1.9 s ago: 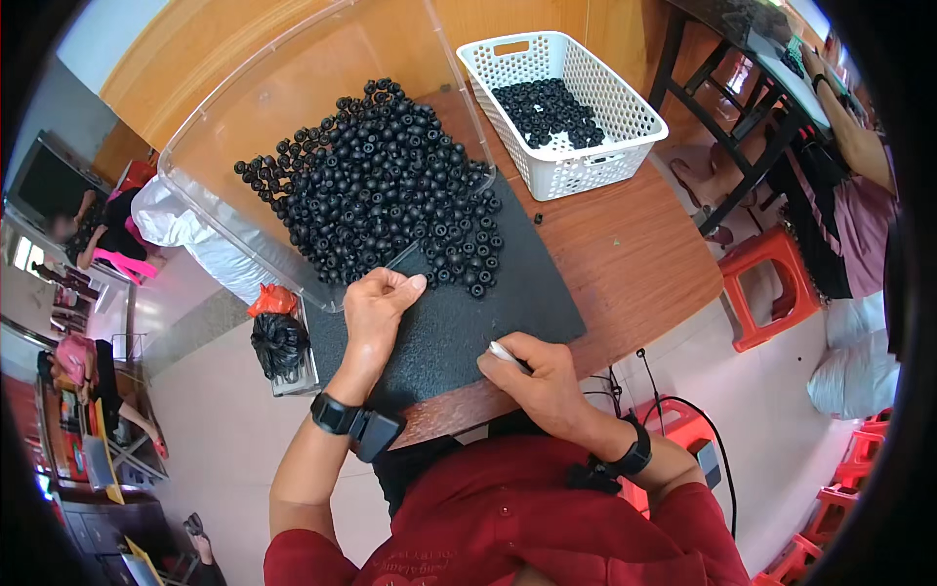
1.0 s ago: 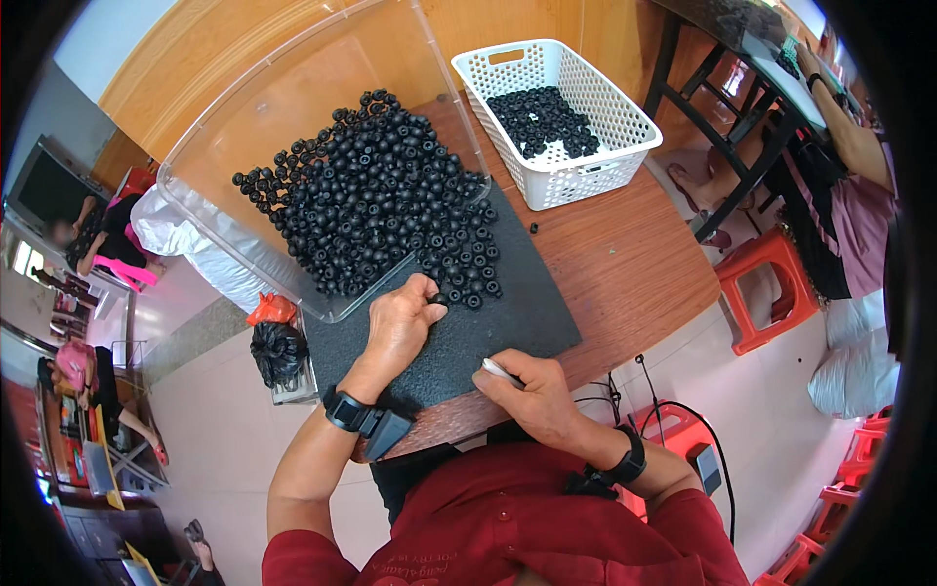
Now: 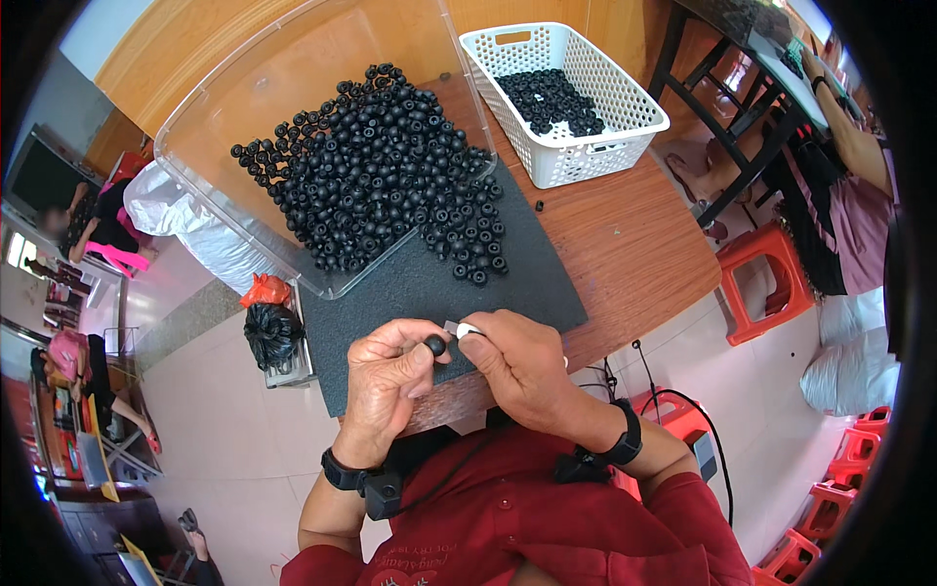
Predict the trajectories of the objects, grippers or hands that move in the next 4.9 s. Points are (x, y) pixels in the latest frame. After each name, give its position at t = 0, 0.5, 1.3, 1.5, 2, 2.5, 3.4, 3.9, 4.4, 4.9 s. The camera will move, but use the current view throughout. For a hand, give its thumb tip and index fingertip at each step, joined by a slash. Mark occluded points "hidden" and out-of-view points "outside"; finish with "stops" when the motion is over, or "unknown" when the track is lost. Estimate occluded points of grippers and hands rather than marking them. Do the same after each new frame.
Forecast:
white utility knife: (471, 333) (470, 341) (469, 348) (470, 354) (462, 374) (469, 349) (506, 356) (517, 348) (513, 356) (513, 358)
small black plastic wheel: (435, 344) (439, 348) (440, 355) (441, 358) (436, 356) (434, 353) (520, 161) hidden hidden hidden
small black plastic wheel: (460, 271) (460, 271) (460, 271) (460, 271) (460, 271) (460, 271) (460, 271) (460, 271) (454, 290) (450, 303)
left hand: (427, 346)/(436, 333) (428, 352)/(437, 331) (427, 354)/(439, 340) (426, 355)/(442, 341) (423, 356)/(438, 341) (423, 355)/(438, 340) (514, 148)/(521, 156) (457, 233)/(467, 217) (441, 299)/(446, 287) (439, 315)/(447, 303)
right hand: (466, 340)/(470, 332) (459, 348)/(472, 347) (456, 355)/(474, 357) (446, 368)/(471, 353) (440, 385)/(457, 354) (456, 360)/(470, 344) (496, 366)/(506, 357) (508, 358)/(517, 346) (503, 365)/(512, 357) (504, 367)/(511, 359)

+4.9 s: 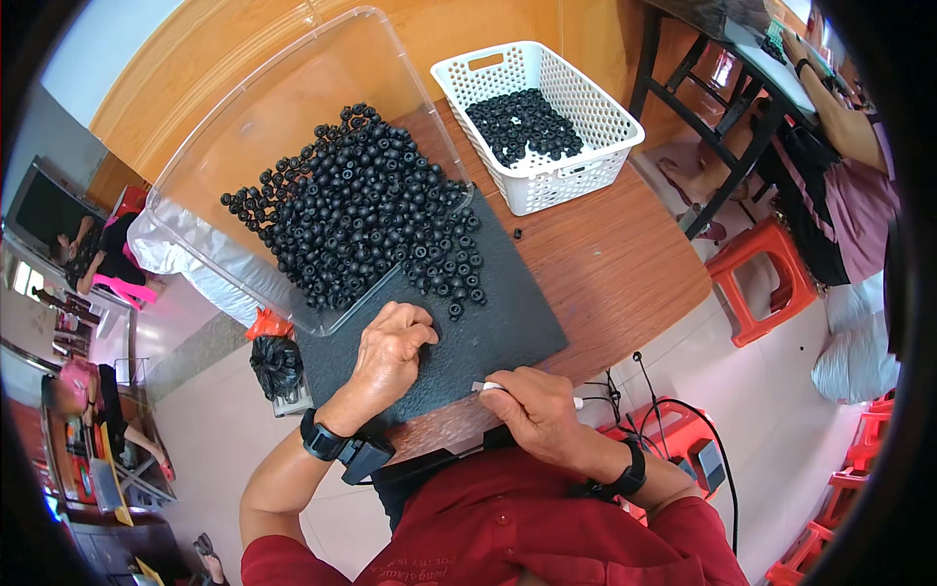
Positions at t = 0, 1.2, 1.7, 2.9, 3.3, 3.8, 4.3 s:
white utility knife: (493, 387) (446, 377) (445, 378) (449, 404) (464, 392) (501, 364) (499, 365)
small black plastic wheel: (435, 335) (408, 378) (416, 387) (425, 404) (419, 401) (402, 348) hidden
left hand: (425, 347)/(431, 336) (408, 384)/(411, 357) (413, 395)/(416, 371) (415, 407)/(429, 393) (413, 404)/(424, 388) (411, 313)/(418, 331) (456, 320)/(440, 314)
right hand: (485, 396)/(492, 388) (434, 389)/(447, 378) (433, 386)/(449, 383) (431, 414)/(451, 389) (442, 417)/(460, 398) (483, 375)/(494, 371) (479, 377)/(494, 369)

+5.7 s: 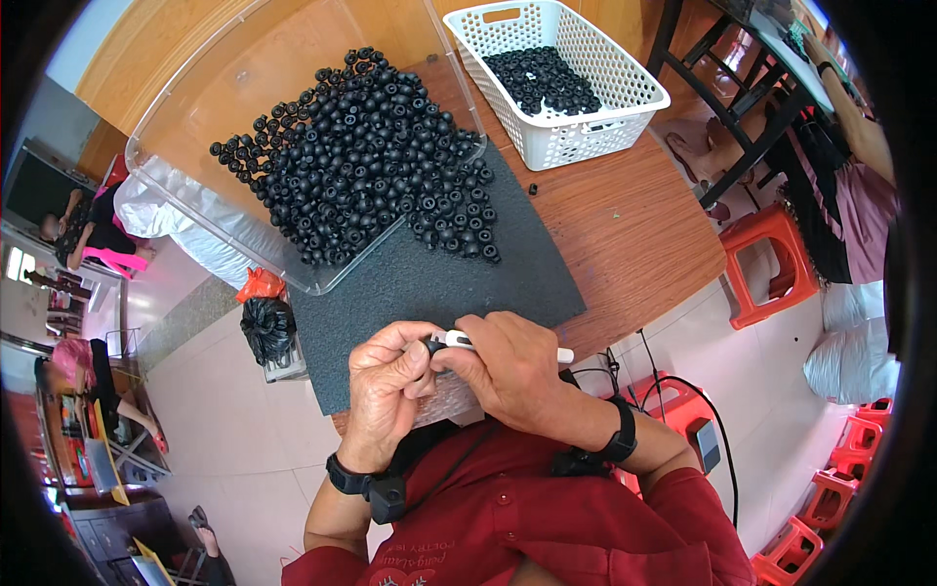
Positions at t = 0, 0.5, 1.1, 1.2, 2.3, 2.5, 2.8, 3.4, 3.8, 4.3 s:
white utility knife: (464, 340) (461, 359) (472, 338) (472, 340) (546, 327) (543, 326) (542, 333) (528, 338) (519, 336) (479, 330)
small black plastic wheel: (490, 253) (490, 253) (490, 253) (490, 253) (490, 253) (482, 263) (471, 277) (449, 303) (431, 303) (434, 331)
left hand: (418, 344)/(434, 331) (410, 345)/(436, 339) (420, 355)/(436, 332) (422, 357)/(436, 332) (499, 94)/(494, 78) (498, 232)/(498, 217) (482, 283)/(469, 272) (450, 312)/(451, 293) (434, 311)/(432, 291) (424, 330)/(443, 314)
right hand: (441, 354)/(470, 347) (436, 370)/(465, 355) (443, 356)/(463, 347) (442, 356)/(462, 347) (526, 334)/(532, 326) (523, 334)/(529, 325) (520, 341)/(526, 331) (506, 344)/(513, 336) (500, 343)/(509, 334) (461, 344)/(477, 336)

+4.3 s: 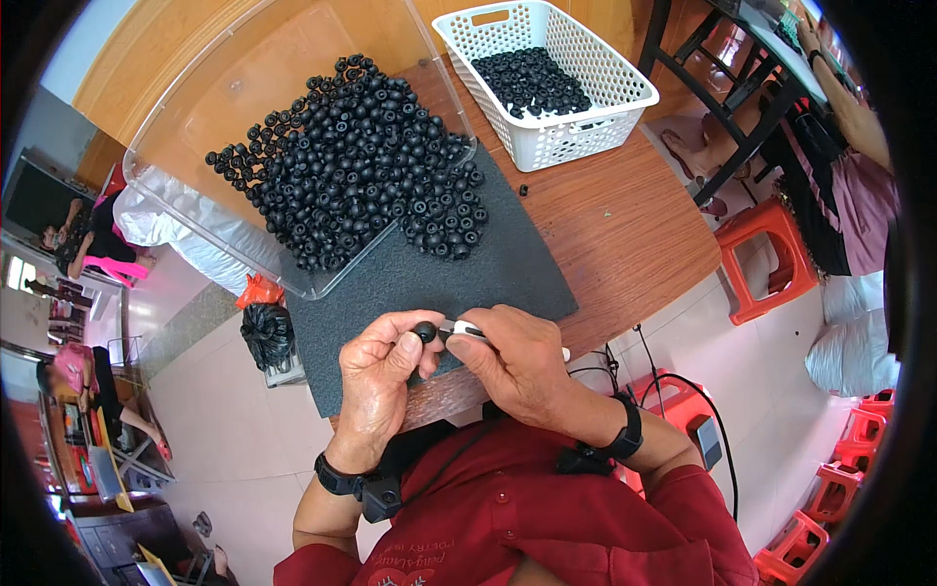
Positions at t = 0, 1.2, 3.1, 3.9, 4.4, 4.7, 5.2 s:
white utility knife: (470, 331) (452, 357) (487, 330) (480, 314) (466, 320) (462, 326) (465, 335)
small black plastic wheel: hidden hidden (414, 259) (426, 315) (434, 329) (434, 330) (438, 339)
left hand: (415, 332)/(434, 316) (415, 347)/(432, 334) (424, 268)/(410, 252) (430, 319)/(431, 291) (432, 334)/(432, 311) (434, 337)/(434, 315) (427, 342)/(438, 327)
right hand: (452, 345)/(468, 338) (429, 366)/(455, 343) (471, 338)/(481, 330) (464, 327)/(475, 319) (456, 330)/(468, 328) (453, 336)/(470, 330) (443, 352)/(469, 320)

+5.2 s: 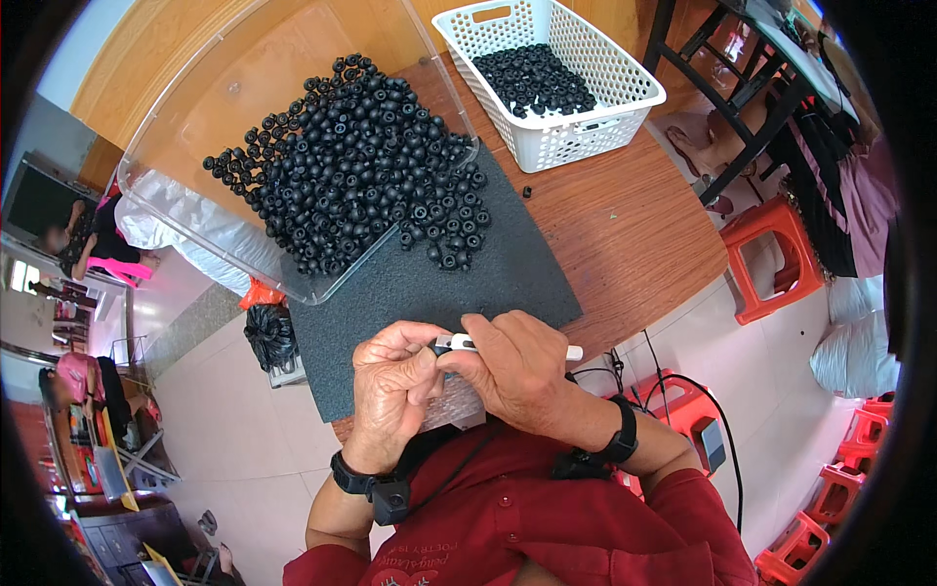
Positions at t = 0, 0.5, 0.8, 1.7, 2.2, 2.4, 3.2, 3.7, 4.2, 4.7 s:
white utility knife: (467, 343) (467, 356) (482, 332) (528, 335) (525, 335) (517, 345) (500, 345) (468, 337) (455, 332) (450, 337)
small black plastic wheel: hidden hidden hidden hidden hidden (406, 244) (404, 292) (429, 337) (418, 340) (421, 343)
left hand: (428, 350)/(439, 333) (421, 348)/(443, 338) (427, 355)/(442, 335) (530, 84)/(520, 72) (385, 250)/(390, 232) (402, 258)/(403, 233) (400, 286)/(407, 282) (416, 337)/(428, 318) (411, 344)/(421, 321) (410, 346)/(422, 329)
right hand: (444, 360)/(470, 327) (445, 367)/(467, 341) (453, 350)/(470, 335) (506, 343)/(512, 332) (503, 343)/(505, 334) (495, 351)/(499, 343) (481, 354)/(488, 346) (448, 349)/(458, 339) (441, 345)/(453, 338) (438, 349)/(453, 344)

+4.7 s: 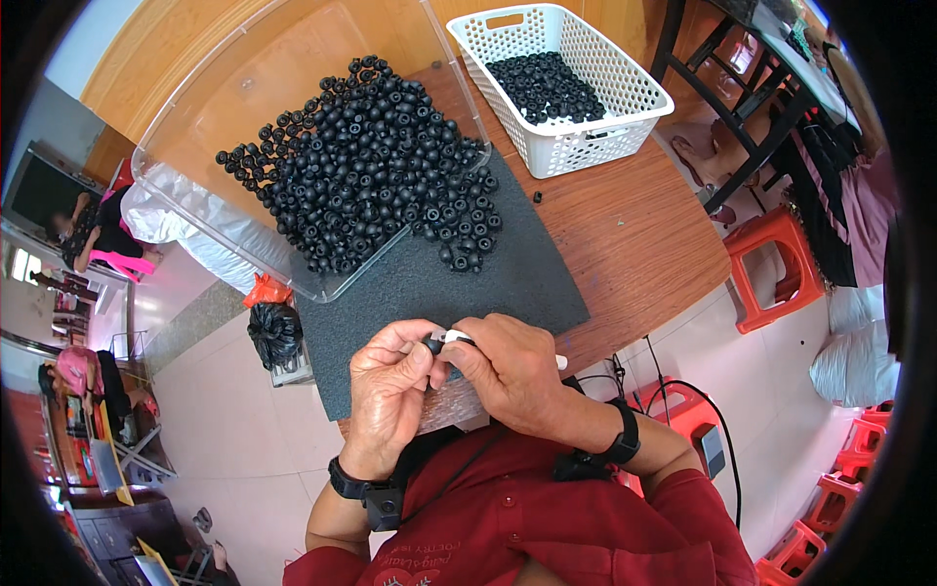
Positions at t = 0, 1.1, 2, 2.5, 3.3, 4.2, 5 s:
white utility knife: (461, 337) (477, 345) (503, 334) (505, 334) (498, 339) (487, 331) (477, 330)
small black plastic wheel: (432, 343) (435, 350) (403, 326) hidden hidden hidden hidden
left hand: (421, 345)/(433, 329) (424, 350)/(435, 336) (391, 288)/(417, 301) (448, 249)/(429, 265) (432, 269)/(421, 258) (421, 332)/(440, 316) (424, 353)/(437, 333)
right hand: (450, 349)/(464, 344) (457, 359)/(477, 351) (480, 344)/(489, 333) (482, 344)/(497, 339) (476, 349)/(491, 343) (463, 346)/(477, 336) (465, 344)/(473, 337)

